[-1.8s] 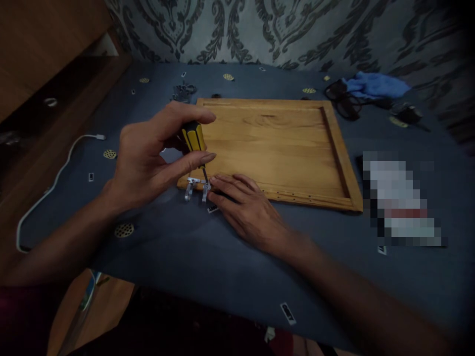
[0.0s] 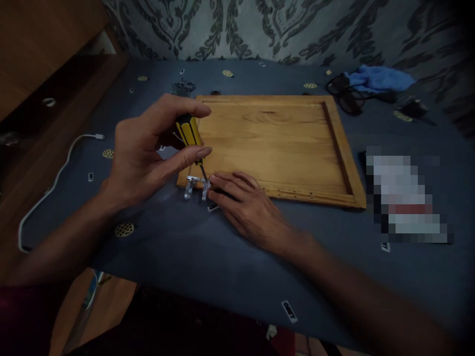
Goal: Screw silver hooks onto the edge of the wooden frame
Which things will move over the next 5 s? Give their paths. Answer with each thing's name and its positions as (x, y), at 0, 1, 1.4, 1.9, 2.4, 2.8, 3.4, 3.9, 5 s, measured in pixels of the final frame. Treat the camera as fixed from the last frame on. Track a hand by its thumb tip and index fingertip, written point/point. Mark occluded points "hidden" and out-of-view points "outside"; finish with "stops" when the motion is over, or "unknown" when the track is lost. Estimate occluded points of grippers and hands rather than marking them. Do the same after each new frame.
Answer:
yellow and black screwdriver: (193, 140) (196, 145) (195, 142) (196, 142) (185, 131) (194, 139) (197, 143) (199, 144) (195, 141)
left hand: (214, 152)/(218, 115) (220, 158)/(209, 133) (213, 151)/(209, 128) (205, 152)/(228, 109) (200, 141)/(215, 88) (205, 151)/(221, 108) (211, 154)/(222, 117) (208, 154)/(238, 111) (208, 151)/(225, 112)

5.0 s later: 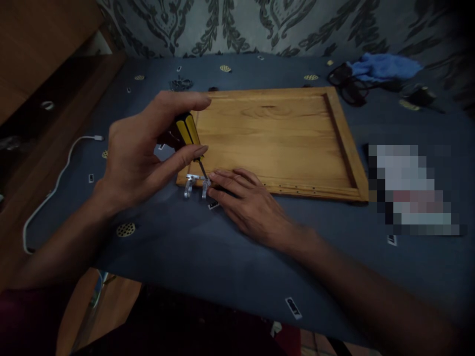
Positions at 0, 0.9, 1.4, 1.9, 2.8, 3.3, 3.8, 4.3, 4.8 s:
yellow and black screwdriver: (191, 137) (196, 145) (196, 142) (200, 142) (199, 142) (200, 141) (197, 138) stops
left hand: (205, 148)/(221, 106) (215, 157)/(213, 122) (214, 153)/(215, 120) (205, 155)/(229, 110) (214, 151)/(230, 108) (205, 154)/(237, 96) unknown

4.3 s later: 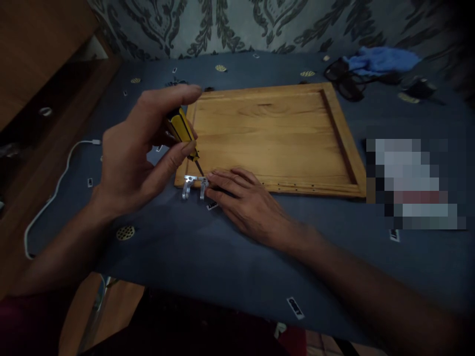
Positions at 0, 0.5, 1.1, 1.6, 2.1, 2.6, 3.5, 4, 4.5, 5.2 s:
yellow and black screwdriver: (186, 136) (188, 139) (189, 139) (189, 138) (187, 132) (190, 134) (214, 153) stops
left hand: (190, 148)/(207, 85) (194, 156)/(209, 91) (192, 154)/(209, 90) (192, 155)/(206, 93) (189, 147)/(184, 94) (196, 133)/(184, 125) (197, 149)/(203, 142) stops

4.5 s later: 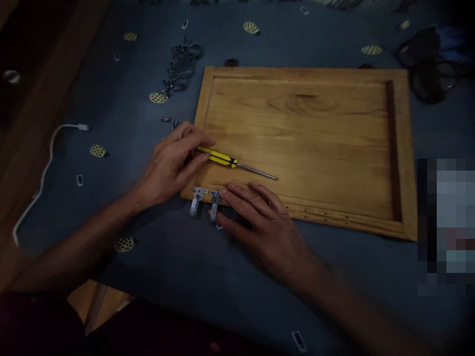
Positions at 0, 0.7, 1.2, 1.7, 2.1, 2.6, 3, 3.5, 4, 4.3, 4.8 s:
left hand: (209, 154)/(216, 148) (208, 153)/(217, 147) (210, 155)/(216, 146) (209, 154)/(216, 145) (214, 155)/(217, 146) (210, 153)/(216, 146) (208, 154)/(215, 146) (139, 91)/(145, 84) (148, 117)/(165, 117) (144, 116)/(156, 118) (157, 126)/(162, 124)

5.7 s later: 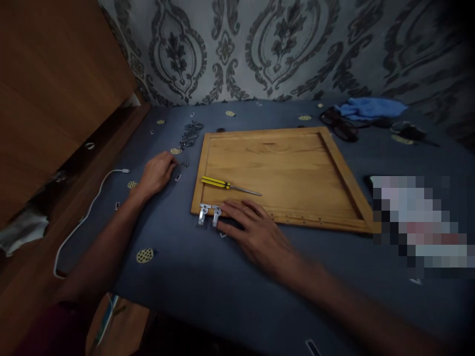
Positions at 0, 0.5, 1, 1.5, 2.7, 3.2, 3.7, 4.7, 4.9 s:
small metal screw: (177, 164) (190, 167) (217, 203) (218, 207) stops
left hand: (173, 165)/(175, 166) (188, 167)/(187, 167) (219, 201)/(213, 203) (218, 208)/(215, 212) (220, 209)/(214, 213) (222, 209)/(213, 212) (224, 209)/(214, 213) (211, 171)/(210, 167) (212, 178)/(213, 171)

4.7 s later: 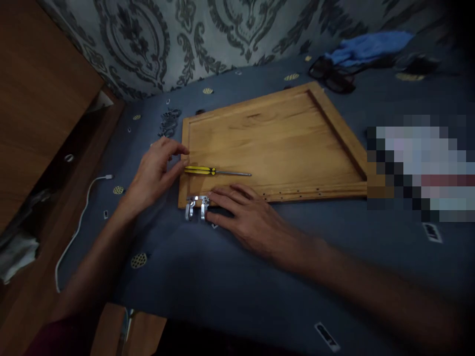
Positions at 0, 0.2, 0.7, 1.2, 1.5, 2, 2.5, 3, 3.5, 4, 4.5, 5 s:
yellow and black screwdriver: (212, 171) (212, 171) (204, 162) (177, 182) (171, 180) (177, 179) (178, 179) (179, 172) (179, 173) (178, 171) (179, 171) (170, 166)
left hand: (188, 160)/(188, 156) (193, 167)/(194, 160) (188, 158)/(180, 156) (159, 147)/(173, 143) (148, 148)/(157, 142) (159, 151)/(168, 146) (165, 151)/(167, 145) (198, 179)/(170, 143) (197, 178)/(188, 135) (196, 182)/(178, 133) (200, 198)/(181, 134) (185, 174)/(173, 126)

